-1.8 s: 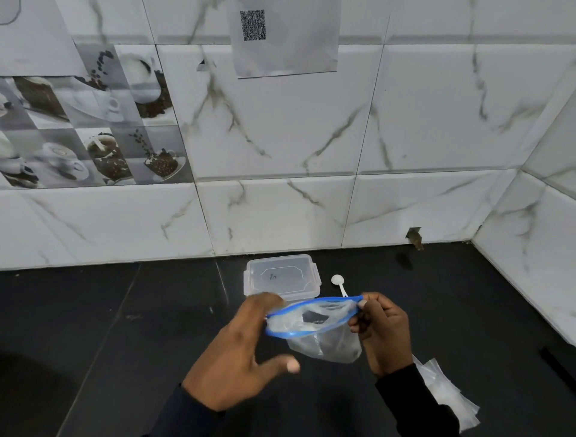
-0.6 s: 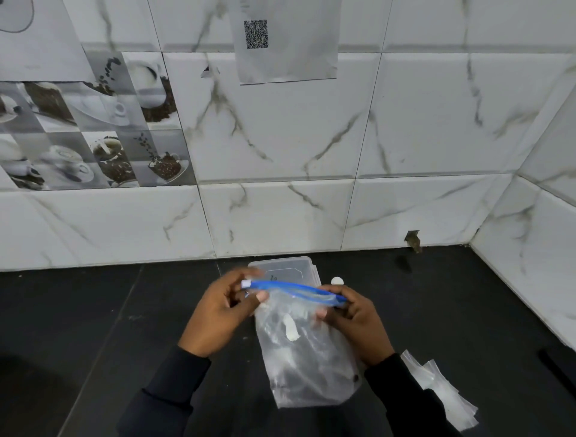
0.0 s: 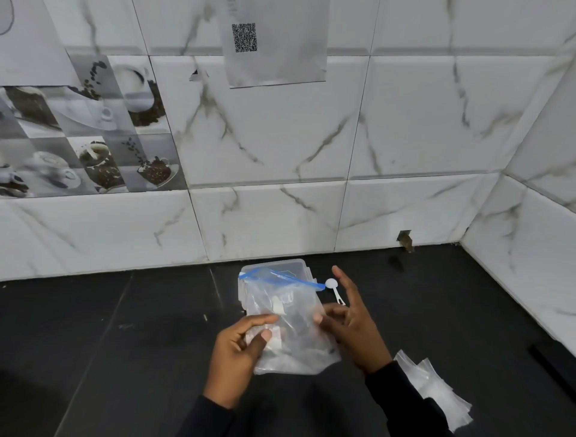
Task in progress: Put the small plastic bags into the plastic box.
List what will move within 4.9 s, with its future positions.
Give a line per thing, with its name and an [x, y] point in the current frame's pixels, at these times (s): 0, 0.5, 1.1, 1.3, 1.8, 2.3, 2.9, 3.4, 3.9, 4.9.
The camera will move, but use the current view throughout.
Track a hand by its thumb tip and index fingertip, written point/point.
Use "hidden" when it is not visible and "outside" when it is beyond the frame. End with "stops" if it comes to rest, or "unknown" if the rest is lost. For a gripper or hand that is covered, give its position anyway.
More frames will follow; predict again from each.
large clear bag with blue zipper: [288, 323] [289, 347] [292, 390] [303, 374] [375, 294] stops
clear plastic box with red latches: [274, 281] [274, 281] [274, 281] [274, 281] [274, 281] [274, 281] [276, 297] [277, 372] [282, 365] [282, 335]
clear plastic lid: [274, 274] [274, 274] [274, 274] [274, 274] [274, 274] [274, 274] [276, 287] [282, 353] [283, 352] [290, 428]
left hand: [268, 335]/[277, 320] [262, 348]/[260, 350] [262, 389]/[274, 382] [291, 392]/[287, 359] [361, 301]/[360, 284] [356, 293]/[355, 275] [248, 292]/[243, 299] [248, 357]/[242, 359] [248, 356]/[246, 353] outside
right hand: [313, 315]/[333, 270] [324, 335]/[315, 330] [320, 371]/[310, 370] [326, 381]/[322, 359] [393, 304]/[391, 288] [392, 292]/[390, 278] [305, 285]/[310, 294] [319, 347]/[324, 348] [327, 351]/[325, 342] [340, 410]/[333, 402]

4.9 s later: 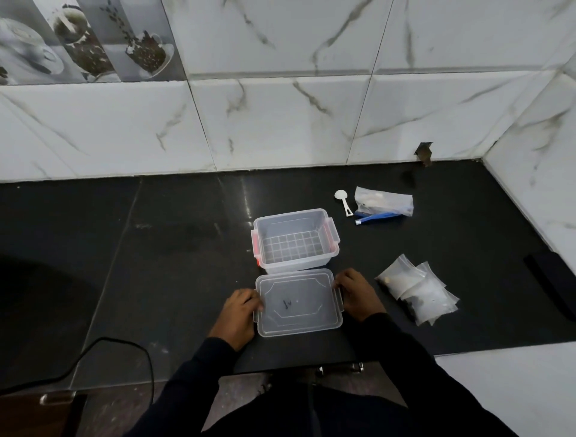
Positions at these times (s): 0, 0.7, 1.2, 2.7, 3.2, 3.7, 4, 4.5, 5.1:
clear plastic lid: [299, 303] [309, 293] stops
small clear bags with orange bits: [400, 277] [400, 277] [405, 278] [294, 242] stops
small clear bag with dark contents: [427, 294] [427, 294] [427, 294] [427, 294] [427, 294] [426, 297] [427, 296] [405, 283] [321, 181]
small clear bag with dark contents: [438, 305] [438, 305] [438, 305] [438, 305] [439, 304] [440, 304] [441, 300] [429, 297] [374, 196]
left hand: [252, 319]/[262, 314] [311, 273]/[311, 274] [400, 276]/[389, 258] [284, 225]/[285, 231] [383, 244]/[373, 248] [418, 293]/[412, 291] [431, 287]/[410, 296] [396, 271]/[392, 281] [311, 157]/[306, 179]
right hand: [341, 298]/[335, 292] [393, 271]/[388, 267] [422, 282]/[426, 301] [305, 224]/[303, 227] [427, 277]/[423, 285] [431, 307]/[441, 321] [429, 300]/[432, 308] [429, 297]/[440, 307] [377, 195]/[377, 190]

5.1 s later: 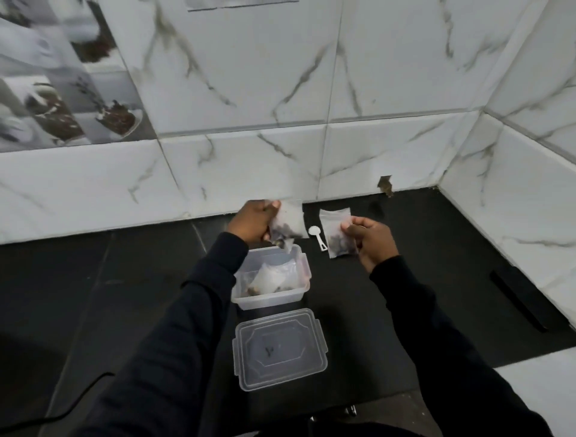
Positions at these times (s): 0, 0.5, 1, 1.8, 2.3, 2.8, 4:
clear plastic lid: [280, 349] [280, 349] [280, 349] [276, 346] [262, 249] [264, 262] [262, 264]
small clear bag with dark contents: [287, 223] [263, 276] hidden hidden hidden hidden hidden
small clear bag with dark contents: [337, 232] [280, 269] hidden hidden hidden hidden hidden
left hand: [277, 201]/[274, 222] [252, 267]/[255, 276] [253, 267]/[254, 256] [237, 335]/[235, 351] [232, 265]/[220, 250] [233, 280]/[234, 277] [232, 279]/[226, 285]
right hand: [342, 230]/[341, 226] [285, 253]/[290, 248] [277, 265]/[275, 266] [321, 324]/[322, 335] [309, 249]/[314, 249] [306, 265]/[307, 259] [309, 264]/[308, 263]

